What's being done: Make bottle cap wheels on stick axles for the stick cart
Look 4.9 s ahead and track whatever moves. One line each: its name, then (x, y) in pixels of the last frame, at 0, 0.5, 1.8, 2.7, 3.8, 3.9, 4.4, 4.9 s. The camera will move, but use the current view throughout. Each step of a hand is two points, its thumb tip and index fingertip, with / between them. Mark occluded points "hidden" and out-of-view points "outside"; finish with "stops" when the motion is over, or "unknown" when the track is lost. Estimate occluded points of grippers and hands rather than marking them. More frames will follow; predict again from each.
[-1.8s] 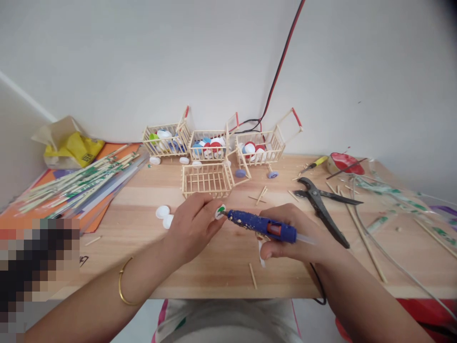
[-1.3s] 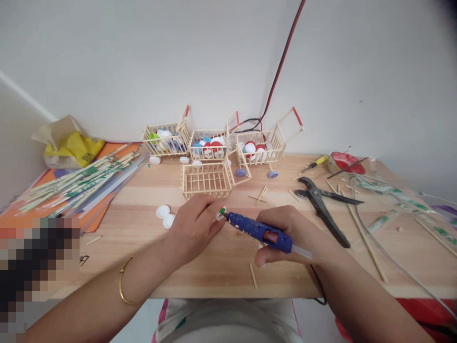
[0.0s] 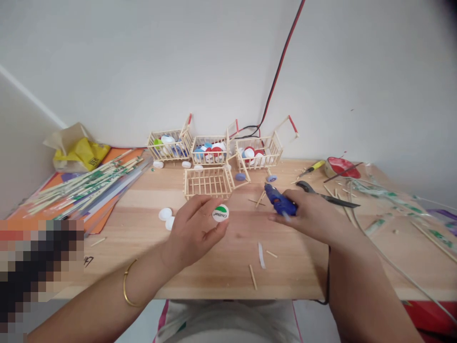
blue hot glue gun: (280, 202) (250, 221) (255, 225) stops
white bottle cap with green logo: (221, 212) (230, 224) (231, 219) (233, 226) (226, 222) stops
short wooden stick: (260, 198) (260, 198) (255, 211) (247, 227) hidden hidden hidden hidden
left hand: (221, 219)/(225, 202) (237, 234)/(235, 219) (232, 223)/(237, 215) (240, 235)/(239, 219) (230, 230)/(232, 220) (228, 231)/(232, 223) (231, 227)/(232, 226) (194, 195)/(196, 189)
right hand: (273, 217)/(283, 210) (260, 238)/(259, 225) (264, 214)/(259, 214) (249, 226)/(242, 227) (278, 188)/(273, 188) (275, 191)/(272, 193) (267, 195)/(267, 199) (265, 193)/(265, 197)

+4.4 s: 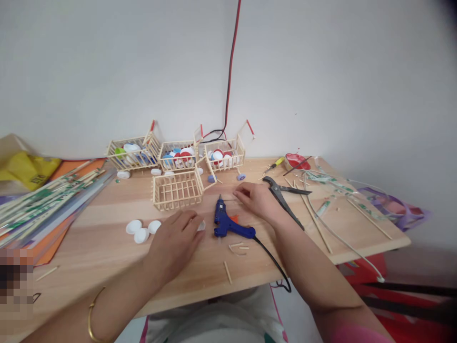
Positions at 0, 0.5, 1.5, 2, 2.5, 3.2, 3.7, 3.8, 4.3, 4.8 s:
pair of wooden chopsticks: hidden hidden outside (77, 197) (227, 212) (248, 200) (223, 228) (221, 228) (218, 250) (212, 260)
clear and green chopstick wrapper: hidden hidden outside (96, 188) (199, 224) (86, 198) (80, 220) stops
left hand: (202, 230)/(204, 228) (158, 203)/(159, 197) (29, 165)/(39, 156) (99, 196)/(109, 196) (189, 238)/(191, 249) (92, 206)/(87, 202) (232, 225)/(235, 228) (229, 222)/(230, 231) (228, 232)/(230, 242) (224, 228)/(226, 234)
right hand: (236, 194)/(237, 198) (234, 192)/(235, 196) (235, 190)/(236, 193) (238, 186)/(238, 189) (250, 192)/(235, 199) (278, 162)/(266, 176) (231, 200)/(232, 205) (230, 201)/(230, 203) (228, 199)/(228, 207) (220, 209)/(224, 218)

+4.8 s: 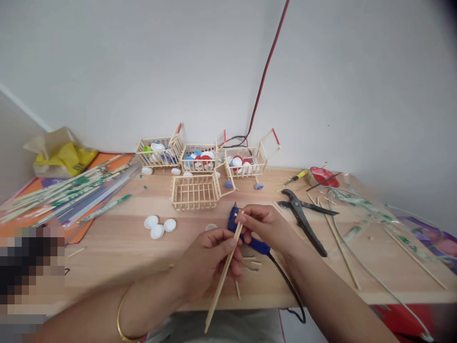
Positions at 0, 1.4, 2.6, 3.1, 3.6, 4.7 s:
pair of wooden chopsticks: (225, 271) (225, 236) (198, 209) (199, 211) (205, 218) (220, 265)
left hand: (240, 239)/(242, 246) (215, 245)/(214, 255) (198, 215)/(203, 224) (207, 209)/(207, 218) (213, 224)/(207, 242) (225, 274)/(199, 285)
right hand: (238, 219)/(240, 228) (214, 210)/(216, 211) (200, 202)/(200, 208) (201, 193)/(208, 187) (209, 207)/(211, 215) (207, 210)/(207, 215)

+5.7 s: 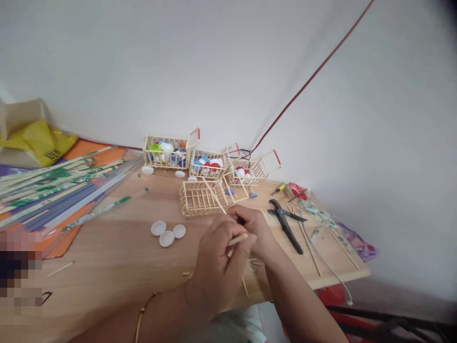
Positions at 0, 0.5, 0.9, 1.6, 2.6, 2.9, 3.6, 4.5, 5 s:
pair of wooden chopsticks: (232, 238) (250, 245) (255, 242) (236, 229) (247, 240) (243, 239) (251, 246) (241, 243) (245, 237)
left hand: (246, 238)/(248, 244) (245, 236)/(251, 230) (251, 245)/(255, 251) (247, 222)/(238, 221) (246, 219)/(249, 219) unknown
right hand: (227, 224)/(229, 229) (257, 237)/(254, 239) (306, 229)/(302, 214) (286, 234)/(283, 234) (253, 243)/(250, 249) (244, 243)/(242, 250) (247, 253)/(245, 261) (240, 254)/(238, 258) (242, 249)/(238, 252)

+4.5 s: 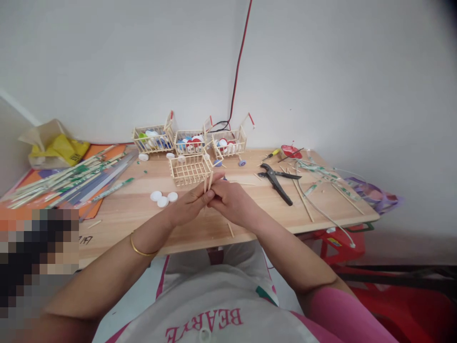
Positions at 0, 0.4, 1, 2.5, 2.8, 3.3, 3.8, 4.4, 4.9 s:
pair of wooden chopsticks: (208, 191) (213, 187) (211, 195) (223, 202) (222, 207) (201, 180) (196, 182) (194, 175) (191, 173)
left hand: (213, 193)/(221, 175) (211, 201)/(218, 186) (212, 208)/(217, 213) (214, 212)/(207, 222) (207, 212)/(203, 220) (188, 170)/(188, 169) (184, 163)/(184, 156) (172, 153)/(174, 146) (179, 155)/(187, 156)
right hand: (209, 200)/(208, 203) (211, 196)/(208, 199) (211, 198)/(214, 206) (237, 195)/(238, 203) (235, 206)/(239, 210) (214, 194)/(213, 203) (203, 199)/(203, 204) (196, 190)/(197, 192) (191, 183)/(193, 186)

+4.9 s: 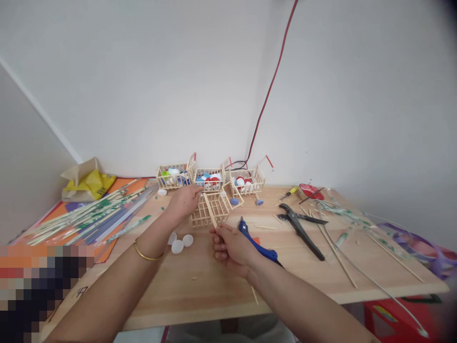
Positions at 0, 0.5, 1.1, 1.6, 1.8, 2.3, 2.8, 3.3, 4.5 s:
blue hot glue gun: (250, 239) (250, 239) (250, 239) (250, 239) (250, 239) (250, 239) (261, 249) (274, 229) (275, 230)
pair of wooden chopsticks: (211, 214) (211, 214) (211, 212) (225, 226) (230, 234) (233, 236) (236, 244) (237, 237) (244, 234)
left hand: (200, 193)/(207, 194) (201, 196)/(206, 197) (202, 193)/(205, 195) (219, 232)/(219, 238) (227, 240)/(222, 246) (232, 244)/(229, 252) (234, 255)/(228, 263) (239, 245)/(235, 250) (245, 241)/(242, 246)
right hand: (212, 229)/(214, 231) (212, 228)/(213, 229) (212, 226)/(213, 228) (231, 237)/(230, 244) (234, 245)/(234, 249) (293, 225)/(291, 224) (272, 254)/(270, 241) (273, 238)/(275, 234) (303, 237)/(303, 215)

